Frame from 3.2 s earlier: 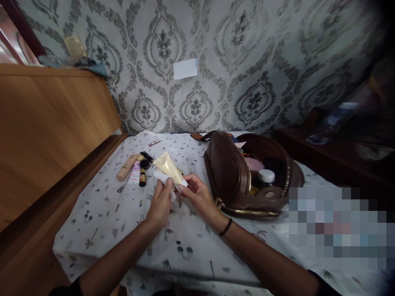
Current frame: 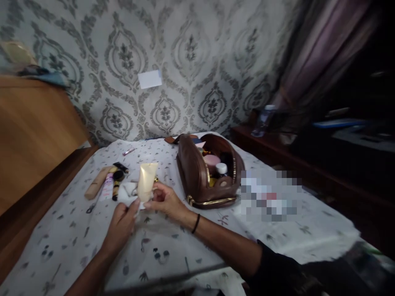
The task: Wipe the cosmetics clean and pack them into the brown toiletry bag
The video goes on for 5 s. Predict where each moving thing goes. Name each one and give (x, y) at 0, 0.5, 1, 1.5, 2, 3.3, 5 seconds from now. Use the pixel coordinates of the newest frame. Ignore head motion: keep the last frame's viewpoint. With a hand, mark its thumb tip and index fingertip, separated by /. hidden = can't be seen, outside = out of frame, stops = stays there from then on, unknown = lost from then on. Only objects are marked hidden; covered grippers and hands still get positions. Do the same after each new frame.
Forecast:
white wipe: (128, 193) (142, 192) (205, 157) (214, 167) (213, 166) (98, 174) hidden
cream tube with white cap: (146, 182) (186, 187) (250, 114) (206, 125) hidden hidden hidden
left hand: (141, 199)/(136, 214) (159, 190)/(160, 184) (201, 155)/(204, 151) (195, 165)/(210, 158) (199, 166)/(207, 159) (102, 178)/(97, 178) (133, 156)/(132, 153)
right hand: (142, 210)/(147, 192) (200, 181)/(196, 179) (270, 105)/(259, 112) (211, 118)/(209, 124) (202, 141)/(202, 147) (152, 195)/(147, 199) (153, 191)/(146, 186)

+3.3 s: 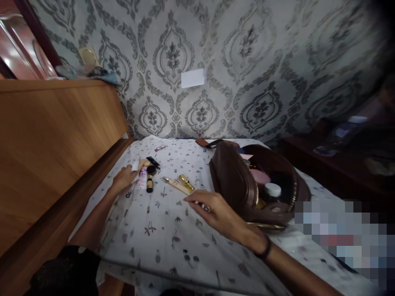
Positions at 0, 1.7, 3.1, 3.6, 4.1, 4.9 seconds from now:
white wipe: (135, 166) hidden (149, 207) (164, 210) (153, 205) (169, 217)
slim pink lip gloss: (160, 149) hidden (165, 208) (170, 215) (166, 211) (173, 211)
left hand: (137, 170)/(132, 169) (164, 153)/(162, 150) (150, 213)/(157, 204) (158, 210)/(167, 213) (150, 205)/(156, 203) (161, 216)/(171, 216)
right hand: (190, 202)/(183, 203) (183, 193)/(177, 187) (172, 216)/(172, 211) (173, 218)/(175, 215) (170, 220)/(171, 215) (174, 217)/(175, 218)

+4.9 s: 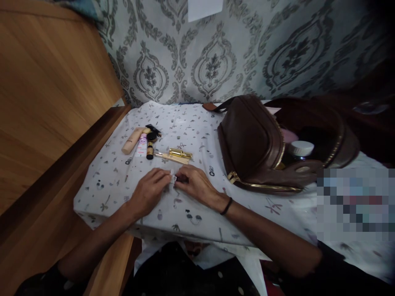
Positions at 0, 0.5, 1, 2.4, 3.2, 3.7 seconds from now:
white wipe: (171, 181) (154, 172) (162, 172) (177, 180) (173, 172) (161, 165)
slim pink lip gloss: (177, 178) (169, 175) (173, 176) (182, 175) (179, 171) (175, 168)
left hand: (163, 180)/(173, 180) (150, 169)/(157, 168) (158, 171)/(165, 171) (166, 177)/(177, 176) (165, 170)/(173, 169) (162, 156)/(162, 162)
right hand: (177, 181)/(178, 182) (175, 180)/(172, 177) (175, 179)/(176, 179) (179, 178)/(177, 179) (179, 176)/(174, 172) (176, 170)/(173, 167)

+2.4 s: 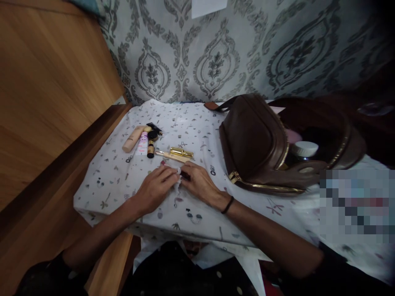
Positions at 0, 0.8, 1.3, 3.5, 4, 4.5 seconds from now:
white wipe: (177, 178) (173, 171) (162, 163) hidden hidden (177, 168)
slim pink lip gloss: (183, 174) (179, 170) (176, 166) hidden hidden hidden
left hand: (167, 176)/(177, 175) (166, 169)/(173, 168) (162, 154)/(163, 161) unknown
right hand: (179, 177)/(178, 178) (179, 174)/(175, 171) (177, 169)/(173, 166) (307, 90)/(302, 79) (290, 94)/(280, 97) (295, 86)/(284, 91)

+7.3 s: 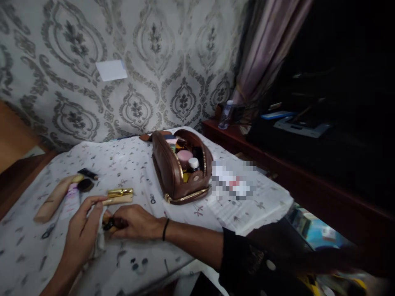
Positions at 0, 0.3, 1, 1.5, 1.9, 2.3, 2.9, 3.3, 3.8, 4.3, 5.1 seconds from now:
white wipe: (100, 230) (79, 214) hidden hidden hidden (75, 222) (108, 238) (95, 236) (107, 244) (90, 234) (97, 244)
black and gold cosmetic bottle: (112, 223) (109, 223) (107, 213) (107, 212) (99, 217) stops
small round jar with black lid: (85, 186) (85, 186) (85, 186) (83, 182) (108, 234) (108, 236) (120, 228) (109, 237) (120, 228) (110, 225) (108, 213)
left hand: (105, 200)/(106, 200) (82, 206)/(87, 203) (75, 194)/(80, 185) (86, 188)/(88, 181) (88, 222)/(94, 213) (77, 228)/(85, 225) (103, 239)/(112, 238) (93, 242)/(95, 242) (104, 249)/(115, 246) (86, 236)/(88, 230) (97, 233)/(96, 226)
right hand: (108, 240)/(117, 230) (112, 226)/(109, 217) (119, 213)/(113, 213) (117, 213)/(110, 207) (107, 248)/(100, 218) (110, 250)/(98, 213) (112, 245)/(101, 202) (108, 252)/(101, 202) (116, 243)/(101, 207) (103, 246)/(100, 206) (103, 233)/(105, 208)

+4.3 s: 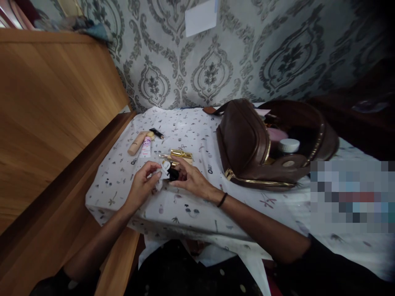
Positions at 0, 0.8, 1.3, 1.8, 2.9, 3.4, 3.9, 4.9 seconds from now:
white wipe: (163, 173) (169, 181) (166, 177) (176, 177) (175, 164) (176, 164) (186, 180) (182, 179)
small round jar with black lid: (173, 174) (176, 163) (183, 173) (186, 172) (187, 172) (187, 172) (196, 179) (195, 176)
left hand: (161, 172)/(161, 170) (170, 173)/(168, 169) (175, 170)/(172, 164) (184, 167)/(181, 165) (186, 171)/(183, 158) (179, 164)/(180, 159) (184, 178)/(195, 178) (185, 176)/(192, 174)
right hand: (169, 185)/(168, 157) (174, 175)/(175, 159) (181, 187)/(176, 166) (175, 183)/(176, 161) (183, 178)/(179, 161) (182, 180)/(183, 167) (181, 181)/(191, 180) (183, 183)/(185, 172)

